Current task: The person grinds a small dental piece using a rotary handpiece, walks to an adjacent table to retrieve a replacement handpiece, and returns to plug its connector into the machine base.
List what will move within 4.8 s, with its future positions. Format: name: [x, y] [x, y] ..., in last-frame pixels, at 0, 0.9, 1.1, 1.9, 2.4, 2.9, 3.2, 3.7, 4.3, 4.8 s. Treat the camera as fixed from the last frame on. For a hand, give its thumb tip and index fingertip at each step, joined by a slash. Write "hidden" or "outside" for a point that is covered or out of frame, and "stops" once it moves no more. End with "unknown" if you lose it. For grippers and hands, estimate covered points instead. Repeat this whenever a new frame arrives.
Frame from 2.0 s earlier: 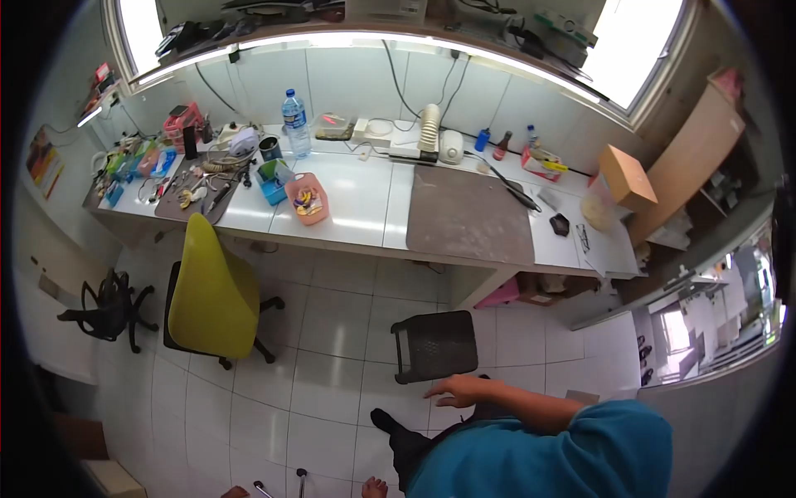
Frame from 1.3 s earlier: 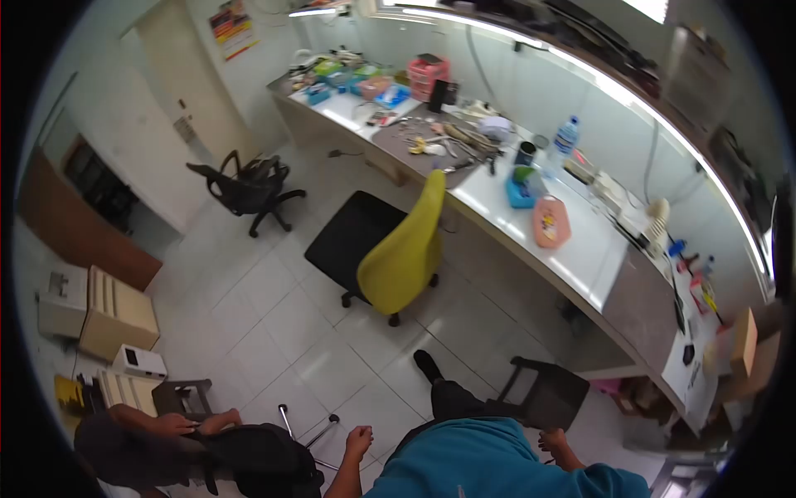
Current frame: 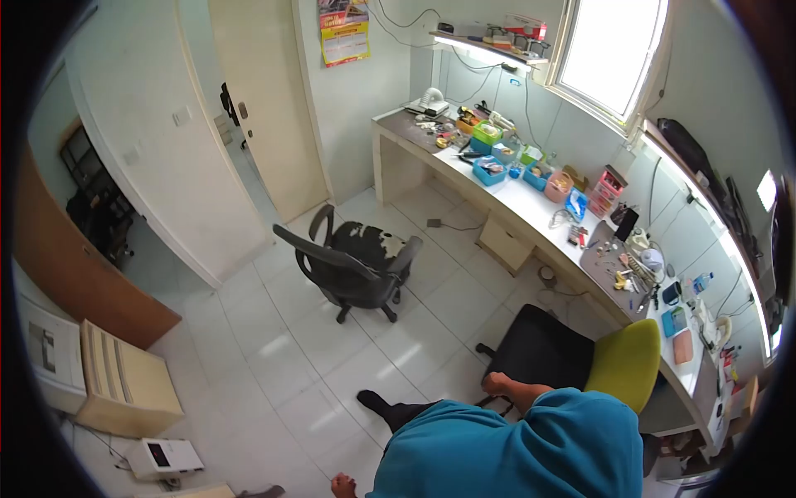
worn black office chair: [354, 261] [355, 257] [352, 261] [381, 253] stops
cream door: [267, 106] [267, 106] [267, 106] [269, 78] [295, 56] [314, 44] [284, 75] [266, 96] [331, 129] [331, 129]
left hand: [351, 474]/[346, 471] [215, 304]/[216, 306] [219, 255]/[221, 257] [240, 105]/[229, 101] [242, 102]/[239, 102] [249, 100]/[246, 100] [251, 110]/[246, 107] [246, 114]/[235, 109] [252, 97]/[243, 94] [278, 117]/[274, 117]
right hand: [481, 386]/[486, 391] [305, 252]/[286, 241] [300, 253]/[284, 242] [303, 216]/[307, 220] [300, 175]/[303, 180] [310, 165]/[313, 172] [321, 171]/[323, 179] [348, 178]/[350, 184] [339, 182]/[342, 187] [378, 162]/[381, 166]

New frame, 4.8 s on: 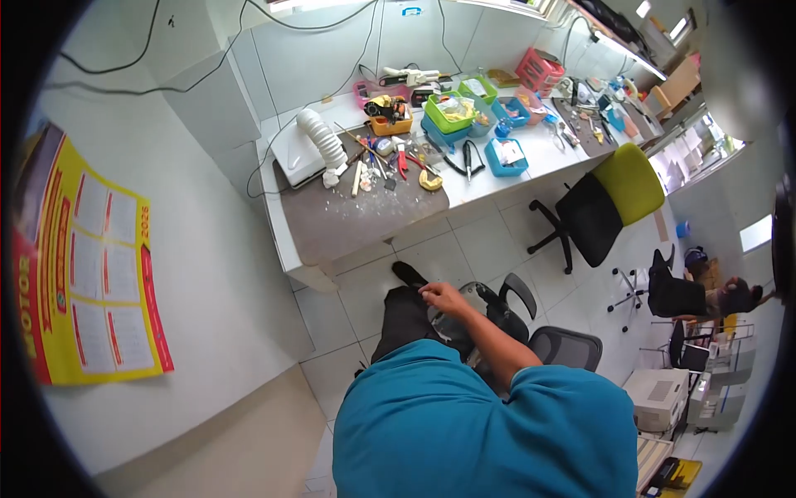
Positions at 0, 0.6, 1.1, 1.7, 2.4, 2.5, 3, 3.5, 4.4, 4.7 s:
left hand: [269, 473]/[258, 475] [369, 318]/[358, 319] [384, 295]/[375, 298] [401, 314]/[395, 318] [390, 293]/[380, 297] [395, 289]/[385, 294] [411, 307]/[403, 308] [425, 308]/[418, 310] [487, 250]/[480, 254] [505, 253]/[501, 257]
right hand: [423, 294]/[419, 291] [493, 133]/[488, 132] [462, 80]/[461, 79] [458, 77]/[457, 77] [467, 81]/[465, 81] [471, 77]/[470, 79] [494, 107]/[494, 109] [503, 133]/[502, 131] [507, 98]/[503, 97] [503, 93]/[498, 93]

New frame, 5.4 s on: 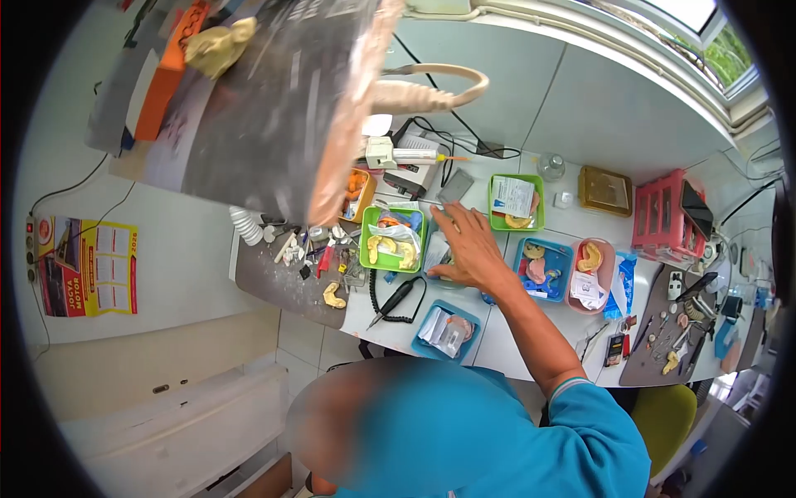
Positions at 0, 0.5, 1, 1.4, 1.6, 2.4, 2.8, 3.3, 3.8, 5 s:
green tray of dental casts: [392, 239] [392, 239] [391, 242] [412, 252] [418, 256] stops
black rotary handpiece with silver nose and coiled cord: [396, 299] [396, 299] [396, 299] [396, 299] [396, 299] [418, 294] [419, 294] [409, 299] [379, 309] [383, 312]
left hand: [366, 378]/[370, 378] [342, 233]/[346, 230] [359, 207]/[375, 217] [379, 214]/[397, 225] [382, 215]/[402, 228] [421, 202]/[413, 200] [422, 202]/[413, 202] [407, 209]/[400, 209] [352, 268]/[357, 259] [373, 323]/[367, 320]
right hand: [434, 269]/[436, 208] [458, 222]/[438, 208] [472, 226]/[450, 217] [459, 225]/[448, 214] [456, 229]/[448, 221] [415, 186]/[427, 174] [413, 186]/[426, 174] [408, 184]/[424, 177] [388, 245]/[385, 226] [385, 363]/[371, 355]

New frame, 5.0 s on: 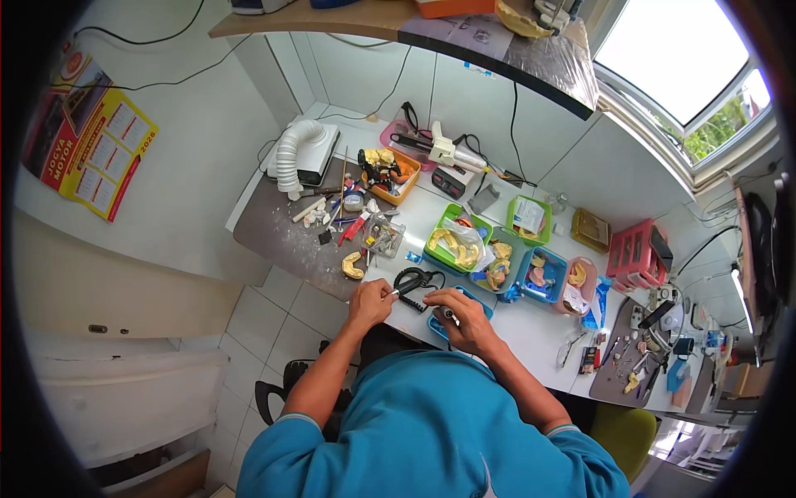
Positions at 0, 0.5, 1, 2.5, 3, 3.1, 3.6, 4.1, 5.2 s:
black rotary handpiece with silver nose and coiled cord: [408, 286] [349, 341] [429, 419] outside outside outside [653, 491] [677, 470] [717, 417]
left hand: [394, 296]/[387, 293] [331, 344]/[331, 340] [419, 415]/[429, 402] outside outside outside [663, 483]/[661, 483] [684, 463]/[682, 463] [698, 403]/[696, 401]
right hand: [435, 314]/[427, 302] [368, 352]/[369, 335] [432, 435]/[437, 420] outside outside outside [654, 496]/[653, 492] [676, 474]/[675, 470] [719, 421]/[721, 418]

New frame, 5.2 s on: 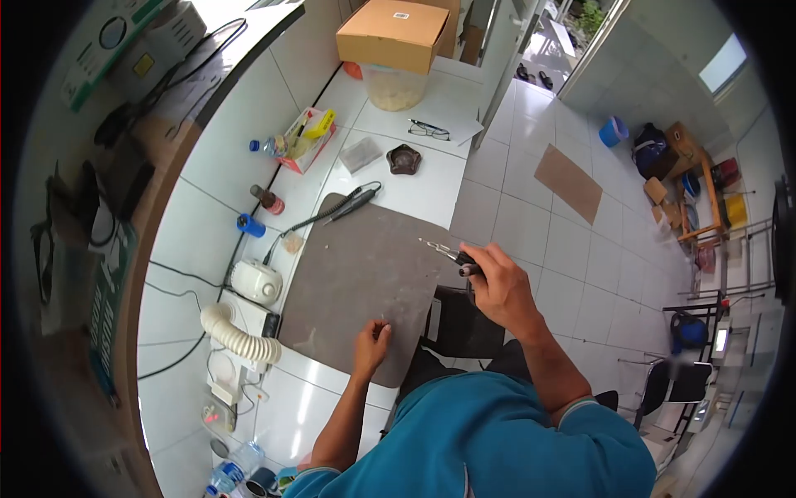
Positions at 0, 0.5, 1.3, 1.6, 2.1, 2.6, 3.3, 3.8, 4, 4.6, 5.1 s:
black rotary handpiece with silver nose and coiled cord: [455, 256] [378, 249] [385, 242] [406, 260] [392, 264] [368, 250] [371, 252] [375, 255] [375, 256] [376, 250] [376, 258]
plug and coiled cord of gray handpiece: [269, 255] [269, 255] [269, 255] [269, 255] [269, 255] [269, 255] [269, 255] [265, 262] [266, 261] [259, 239] hidden
left hand: [389, 327]/[387, 324] [374, 320]/[372, 326] [372, 327]/[371, 327] [373, 322]/[373, 326] [369, 316]/[370, 322] [355, 339]/[366, 325] [279, 277]/[251, 275] [277, 274]/[248, 269] [277, 274]/[248, 270] stops
right hand: [469, 273]/[464, 252] [390, 250]/[372, 238] [411, 201]/[401, 188] [421, 215]/[415, 208] [379, 251]/[376, 243] [295, 225]/[291, 215] [274, 257]/[266, 251] [270, 259]/[264, 260] [270, 259]/[264, 261] [270, 247]/[261, 240] [272, 259]/[262, 256]

